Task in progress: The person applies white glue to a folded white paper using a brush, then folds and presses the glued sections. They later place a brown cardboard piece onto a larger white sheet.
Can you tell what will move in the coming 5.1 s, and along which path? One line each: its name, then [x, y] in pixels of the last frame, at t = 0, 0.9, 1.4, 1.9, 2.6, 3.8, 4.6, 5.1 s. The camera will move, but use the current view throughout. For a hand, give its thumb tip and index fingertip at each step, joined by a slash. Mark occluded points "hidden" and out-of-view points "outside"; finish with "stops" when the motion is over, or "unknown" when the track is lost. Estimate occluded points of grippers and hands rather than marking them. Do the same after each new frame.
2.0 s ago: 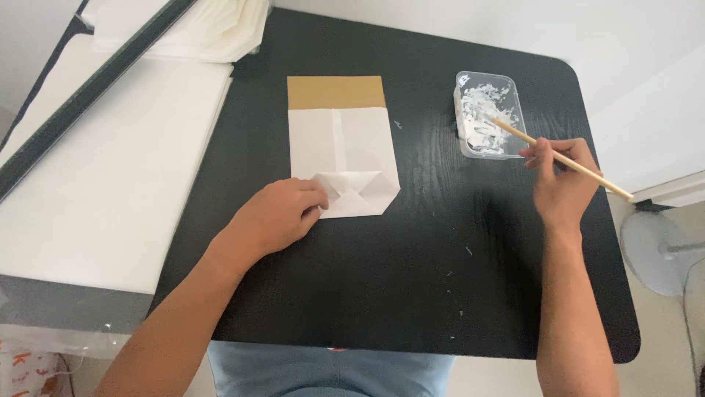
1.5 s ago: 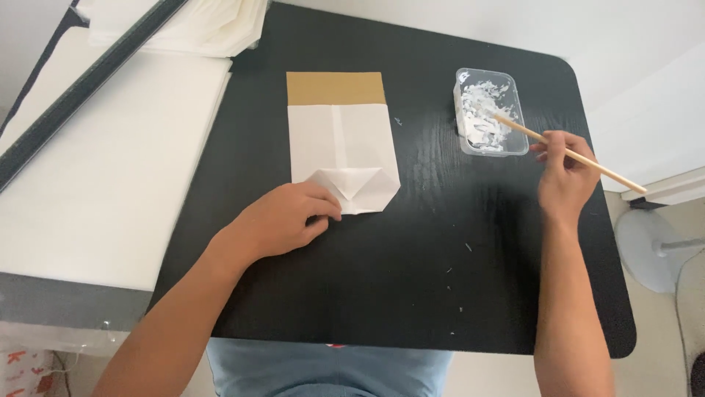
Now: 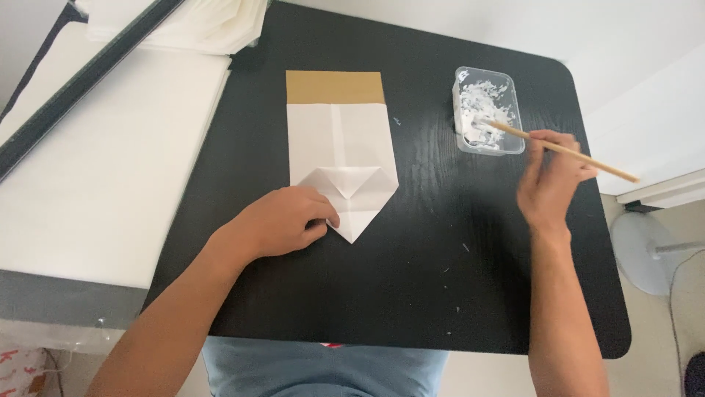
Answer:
wooden-handled glue brush: [555, 148] [581, 139] [550, 184] [519, 215] [519, 210] [517, 216] [487, 219] [494, 234]
brown cardboard piece: [335, 87] [335, 87] [320, 84] stops
left hand: [325, 223]/[333, 229] [320, 225]/[338, 230] [336, 239]/[358, 224] [340, 241]/[360, 227] [340, 242]/[361, 228] [335, 230]/[346, 225] [328, 227]/[341, 226] [329, 229]/[341, 227]
right hand: [539, 140]/[531, 142] [609, 145]/[590, 151] [570, 174]/[567, 187] [512, 209]/[501, 210] [510, 203]/[496, 209] [508, 210]/[498, 211] [466, 212]/[460, 215] [466, 223]/[464, 223]

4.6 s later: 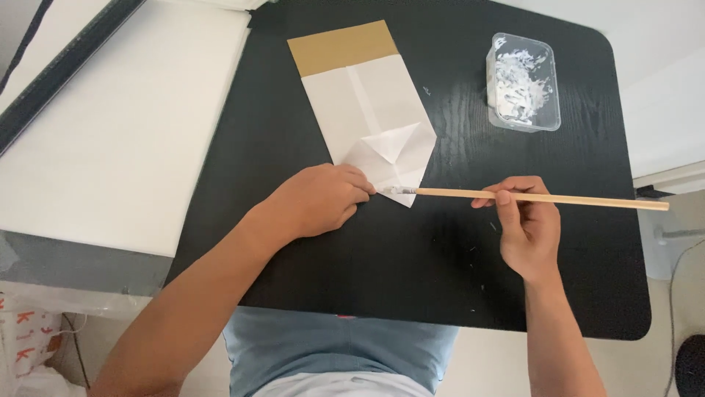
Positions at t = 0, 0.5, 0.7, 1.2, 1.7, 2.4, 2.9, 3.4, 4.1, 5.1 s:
wooden-handled glue brush: [525, 197] [533, 213] [538, 222] [560, 246] [574, 220] [559, 218] [562, 210] [557, 210] [562, 204] [565, 200]
right hand: [503, 189]/[495, 192] [503, 201]/[500, 201] [504, 208]/[500, 206] [509, 229]/[509, 232] [550, 211]/[553, 203] [529, 211]/[525, 207] [530, 204]/[526, 199] [528, 204]/[524, 204] [530, 197]/[525, 194] [535, 194]/[529, 193]

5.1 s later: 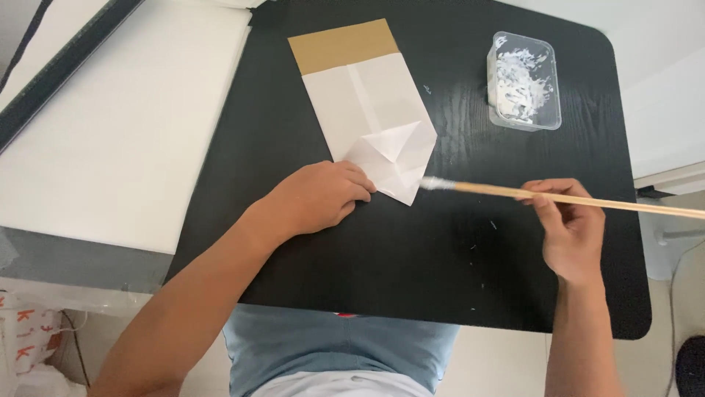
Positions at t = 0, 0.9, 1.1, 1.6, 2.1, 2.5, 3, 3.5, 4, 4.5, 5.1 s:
wooden-handled glue brush: [566, 198] [564, 198] [567, 197] [562, 197] [562, 197] [561, 198] [571, 195] [527, 205] [556, 209] [521, 196] [543, 146]
left hand: [353, 202]/[365, 203] [353, 202]/[365, 203] [354, 204]/[366, 202] [352, 199]/[365, 203] [353, 200]/[365, 202] [354, 200]/[366, 202] [356, 200]/[368, 201] [353, 199]/[364, 198] [353, 195]/[363, 199] [351, 196]/[360, 198] [338, 184]/[342, 198]
right hand: [536, 193]/[531, 191] [537, 192]/[530, 190] [546, 191]/[540, 190] [534, 191]/[527, 187] [530, 191]/[525, 188] [530, 192]/[523, 188] [549, 187]/[545, 185] [490, 201]/[484, 198] [508, 199]/[502, 199] [486, 190]/[477, 189] [519, 152]/[511, 150]

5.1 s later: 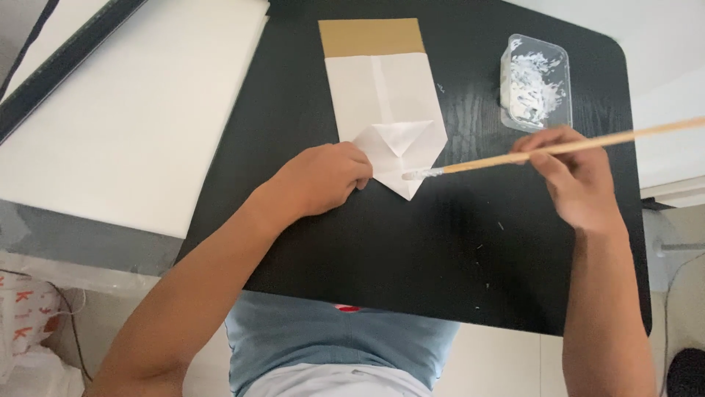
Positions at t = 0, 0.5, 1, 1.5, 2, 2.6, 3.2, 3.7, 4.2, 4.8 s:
wooden-handled glue brush: [556, 149] [497, 118] [513, 120] [492, 117] [490, 118] [495, 121] [495, 121] [496, 118] [556, 126] [568, 202]
left hand: [348, 178]/[352, 192] [330, 172]/[334, 192] [328, 173]/[331, 194] [332, 170]/[341, 192] [334, 170]/[347, 186] [328, 171]/[328, 192] [335, 169]/[332, 191] [328, 171]/[332, 194] [330, 172]/[331, 195] [337, 183]/[334, 202]
right hand: [532, 153]/[524, 151] [474, 128]/[463, 132] [489, 137]/[475, 144] [471, 126]/[459, 131] [469, 128]/[456, 136] [475, 130]/[463, 138] [473, 130]/[461, 135] [471, 128]/[460, 134] [530, 127]/[521, 131] [538, 192]/[531, 193]

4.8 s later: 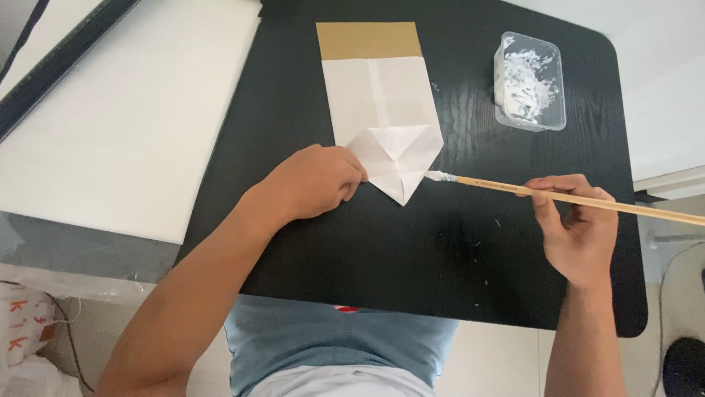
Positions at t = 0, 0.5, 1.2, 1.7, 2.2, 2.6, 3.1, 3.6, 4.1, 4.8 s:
wooden-handled glue brush: [567, 198] [567, 203] [613, 164] [558, 151] stops
left hand: [335, 184]/[333, 203] [329, 183]/[332, 204] [376, 216]/[384, 162] [379, 193]/[384, 157] [379, 169]/[378, 146] [375, 160]/[375, 143] [370, 157]/[379, 139] [360, 171]/[359, 171] [364, 171]/[367, 172] [373, 163]/[371, 109]
right hand: [536, 188]/[528, 189] [540, 194]/[535, 192] [595, 145]/[598, 137] [583, 168]/[591, 121] unknown

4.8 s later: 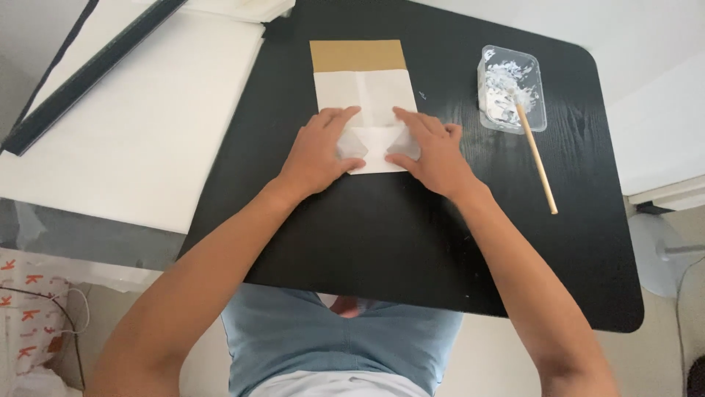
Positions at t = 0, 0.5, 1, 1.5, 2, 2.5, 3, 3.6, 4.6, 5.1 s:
folded white paper bag: [367, 120] [368, 119] [368, 120] [369, 120] [371, 134] [358, 234] [388, 292] [380, 289] [363, 247] [364, 254]
brown cardboard piece: [358, 55] [358, 55] [358, 55] [358, 55] [366, 59] [340, 141] [362, 200] [342, 205] [314, 169] [303, 145]
left hand: [365, 162]/[362, 113] [352, 162]/[360, 125] [358, 160]/[368, 146] [352, 166]/[368, 153] [370, 240]/[367, 173] [354, 315]/[367, 289] [392, 382]/[407, 353] [349, 164]/[299, 198] [304, 130]/[265, 171] [287, 106]/[247, 137]
right hand: [391, 159]/[395, 115] [391, 155]/[390, 130] [391, 155]/[390, 144] [396, 167]/[382, 139] [373, 232]/[383, 166] [379, 339]/[383, 271] [420, 336]/[417, 343] [426, 328]/[421, 332] [409, 293]/[414, 285] [415, 301]/[413, 296]

